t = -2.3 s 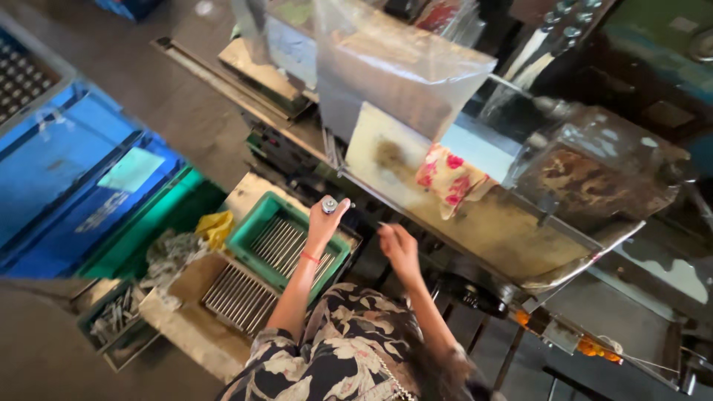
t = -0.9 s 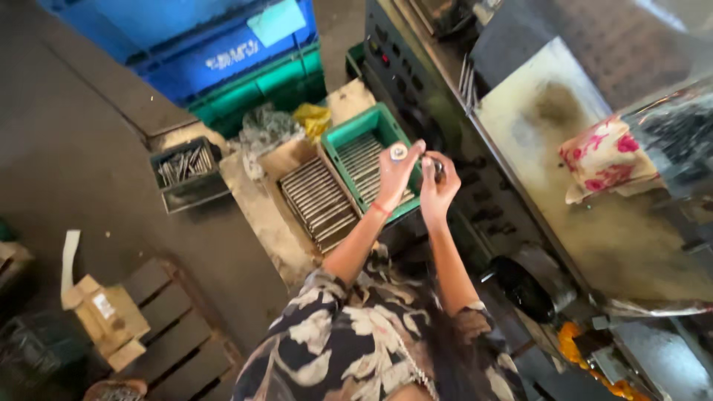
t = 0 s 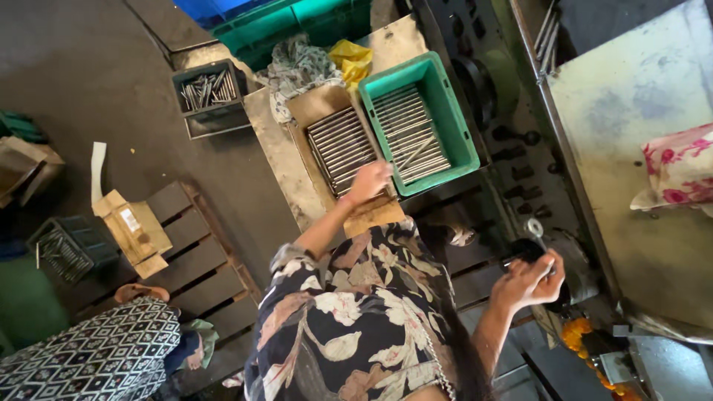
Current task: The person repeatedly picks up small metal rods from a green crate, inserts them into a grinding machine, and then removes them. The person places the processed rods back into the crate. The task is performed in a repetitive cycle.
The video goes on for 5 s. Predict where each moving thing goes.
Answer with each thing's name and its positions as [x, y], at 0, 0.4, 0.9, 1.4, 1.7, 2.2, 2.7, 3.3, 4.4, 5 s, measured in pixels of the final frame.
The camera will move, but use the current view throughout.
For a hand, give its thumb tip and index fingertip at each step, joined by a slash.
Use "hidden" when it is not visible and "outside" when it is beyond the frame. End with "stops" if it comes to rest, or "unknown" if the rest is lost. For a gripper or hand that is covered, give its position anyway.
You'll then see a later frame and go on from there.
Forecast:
steel rod: hidden hidden hidden hidden [364, 211] [440, 217] [462, 252] [464, 250] [487, 317] [507, 289]
ring-shaped metal driving clamp: [535, 228] [511, 241] [495, 247] [481, 260] [477, 257] [495, 240] [497, 235] [499, 235] [534, 304] [544, 286]
small metal wrench: [515, 261] [504, 257] [505, 268] [506, 282] [492, 292] [510, 276] [514, 274] [509, 266] [532, 344] [526, 327]
left hand: [395, 173]/[393, 171] [376, 192]/[376, 192] [378, 201]/[375, 199] [375, 211]/[373, 207] [368, 221]/[368, 216] [453, 222]/[446, 227] [495, 250]/[510, 233] [512, 267]/[507, 255] [543, 327]/[541, 317] [558, 305]/[548, 298]
right hand: [551, 256]/[546, 252] [525, 266]/[524, 264] [510, 271]/[510, 266] [494, 284]/[496, 279] [490, 282]/[492, 275] [509, 267]/[511, 258] [511, 268]/[514, 259] [512, 267]/[503, 265] [515, 347]/[507, 337] [521, 333]/[510, 330]

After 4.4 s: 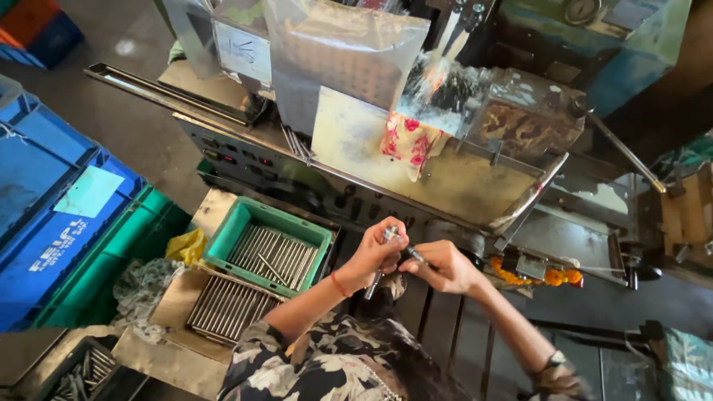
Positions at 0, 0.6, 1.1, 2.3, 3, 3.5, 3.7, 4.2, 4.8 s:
steel rod: hidden hidden hidden hidden [469, 27] [491, 12] [481, 19] [458, 18] outside
steel rod: [379, 267] [372, 251] [367, 176] [450, 84] [449, 79] [459, 51] [452, 55] stops
ring-shaped metal driving clamp: [391, 234] [385, 230] [366, 176] hidden hidden [442, 38] [434, 47] [425, 45] [423, 45]
ring-shaped metal driving clamp: hidden hidden hidden hidden [455, 13] outside [468, 6] [446, 13] outside
long metal tailstock lever: [624, 150] [624, 150] [624, 150] [624, 118] [620, 122] [624, 122] [623, 123] [616, 131] [627, 144]
left hand: [404, 239]/[400, 236] [403, 223]/[398, 226] [390, 160]/[381, 149] [477, 10]/[469, 11] [477, 10]/[467, 11] outside [487, 2]/[470, 2] outside/[452, 2] outside
right hand: [410, 267]/[406, 269] [406, 257]/[406, 264] [515, 153]/[513, 150] [671, 107]/[662, 129] [669, 110]/[659, 127] [680, 103]/[661, 119] [679, 103]/[660, 121] [663, 108]/[654, 130] [586, 180]/[572, 188]

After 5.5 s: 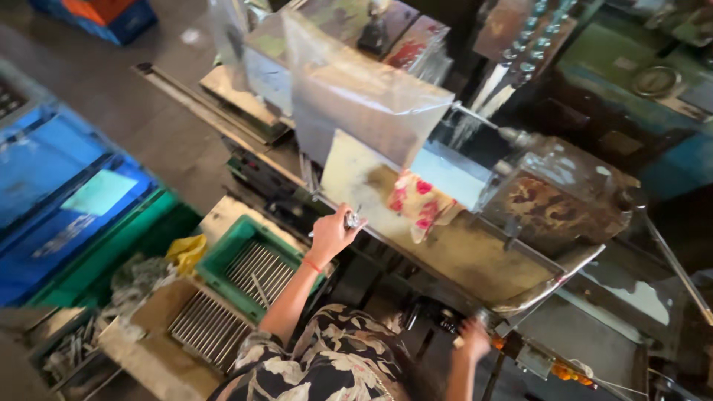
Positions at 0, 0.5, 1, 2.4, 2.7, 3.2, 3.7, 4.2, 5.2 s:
steel rod: [351, 221] [263, 279] [226, 309] [267, 299] hidden hidden hidden hidden hidden
steel rod: hidden hidden hidden hidden hidden hidden [221, 359] [245, 342] [260, 361]
ring-shaped metal driving clamp: [352, 218] [263, 278] [227, 306] [355, 320] [338, 315] [321, 332] [315, 342] [286, 330] [288, 326]
small metal wrench: hidden [289, 281] [262, 294] [372, 336] [351, 333] [342, 347] [344, 350] [312, 347] [323, 342]
left hand: [366, 219]/[351, 216] [283, 266]/[273, 288] [247, 290]/[235, 312] [262, 295]/[264, 294] [229, 306]/[236, 308] [238, 355]/[243, 348] [225, 353]/[230, 341] [253, 332]/[260, 336] [297, 347]/[292, 339]
right hand: [484, 313]/[475, 306] [298, 275]/[289, 285] [268, 293]/[260, 294] [371, 336]/[373, 332] [354, 328]/[356, 325] [337, 342]/[340, 338] [332, 353]/[333, 348] [307, 342]/[308, 334] [328, 341]/[325, 348]

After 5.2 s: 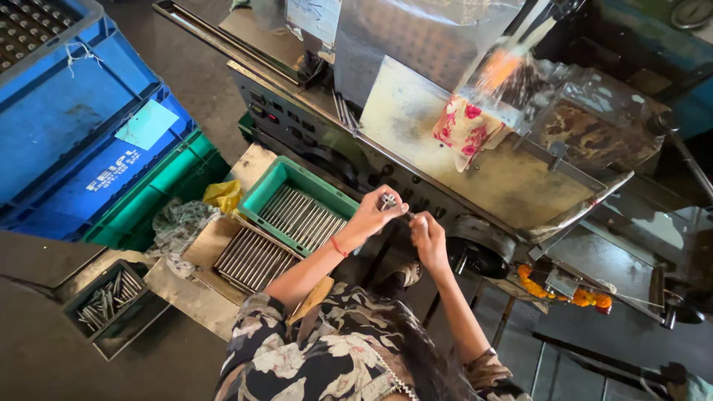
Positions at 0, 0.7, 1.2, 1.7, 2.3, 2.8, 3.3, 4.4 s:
steel rod: [372, 225] [393, 231] [405, 230] [418, 222] [426, 222] [455, 175] [534, 97] [551, 39]
ring-shaped metal driving clamp: [388, 202] [407, 206] [424, 202] [430, 205] [446, 192] [474, 151] [560, 64] hidden
small metal wrench: [414, 218] [432, 225] [445, 226] [454, 230] [467, 221] [481, 180] hidden hidden
long metal tailstock lever: [691, 165] [691, 165] [691, 165] [691, 165] [691, 165] [691, 165] [705, 124] [708, 137]
left hand: [406, 209]/[398, 206] [427, 213]/[417, 210] [441, 211]/[433, 211] [450, 214]/[441, 210] [459, 198]/[449, 200] [485, 157]/[477, 160] [563, 68]/[552, 74] [555, 7]/[550, 3]
right hand: [421, 216]/[415, 225] [431, 226]/[434, 218] [440, 225]/[445, 218] [448, 228]/[446, 224] [461, 221]/[451, 236] [479, 182]/[474, 203] outside outside

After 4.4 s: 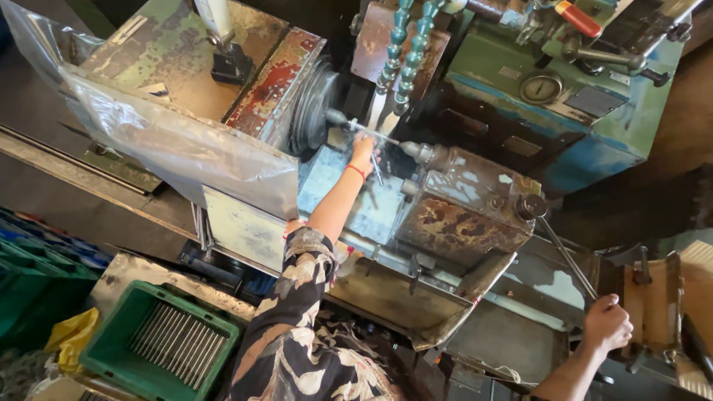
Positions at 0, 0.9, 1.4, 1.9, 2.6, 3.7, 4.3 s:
steel rod: [379, 135] [394, 138] [368, 134] [364, 135] [273, 246] outside outside
steel rod: [377, 169] [386, 136] [373, 133] [376, 132] [342, 165] hidden hidden
ring-shaped metal driving clamp: [354, 125] [376, 117] [344, 124] [342, 124] [274, 241] outside outside
ring-shaped metal driving clamp: hidden [366, 116] [351, 121] [349, 118] [314, 154] hidden hidden
long metal tailstock lever: [569, 261] [573, 255] [574, 255] [578, 269] [572, 284] stops
left hand: [377, 128]/[373, 121] [397, 117]/[383, 111] [372, 116]/[354, 110] [368, 110]/[356, 110] [291, 251]/[292, 249] outside outside
right hand: [618, 289]/[606, 306] [625, 287]/[612, 297] [627, 285]/[605, 302] [612, 312]/[614, 322] [466, 396]/outside outside outside

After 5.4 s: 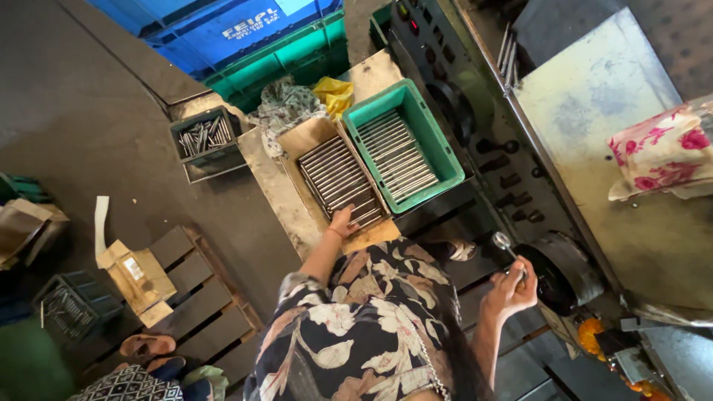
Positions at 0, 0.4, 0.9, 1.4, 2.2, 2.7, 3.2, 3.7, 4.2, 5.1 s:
steel rod: hidden [346, 216] [405, 220] [466, 247] [456, 256] [470, 277] [468, 278] [460, 277] [436, 248] [591, 182]
ring-shaped metal driving clamp: [501, 239] [485, 249] [480, 226] [498, 230] [498, 234] [499, 259] [517, 264] [506, 256] [468, 219] [649, 157]
small metal wrench: [519, 268] [509, 275] [502, 255] [524, 271] [513, 263] [517, 292] [525, 306] [516, 286] [551, 255] hidden
left hand: [361, 210]/[358, 197] [354, 212]/[349, 211] [416, 193]/[423, 190] [496, 244]/[509, 226] [513, 251]/[505, 247] [520, 282]/[510, 273] [524, 279]/[520, 275] [525, 278]/[512, 273] [470, 211]/[459, 219] [664, 164]/[655, 162]
right hand: [518, 261]/[517, 258] [500, 269]/[502, 264] [498, 250]/[499, 243] [521, 263]/[519, 252] [510, 261]/[521, 261] [513, 289]/[520, 278] [511, 303]/[498, 302] [512, 290]/[490, 301] [574, 249]/[566, 254] [654, 222]/[651, 228]

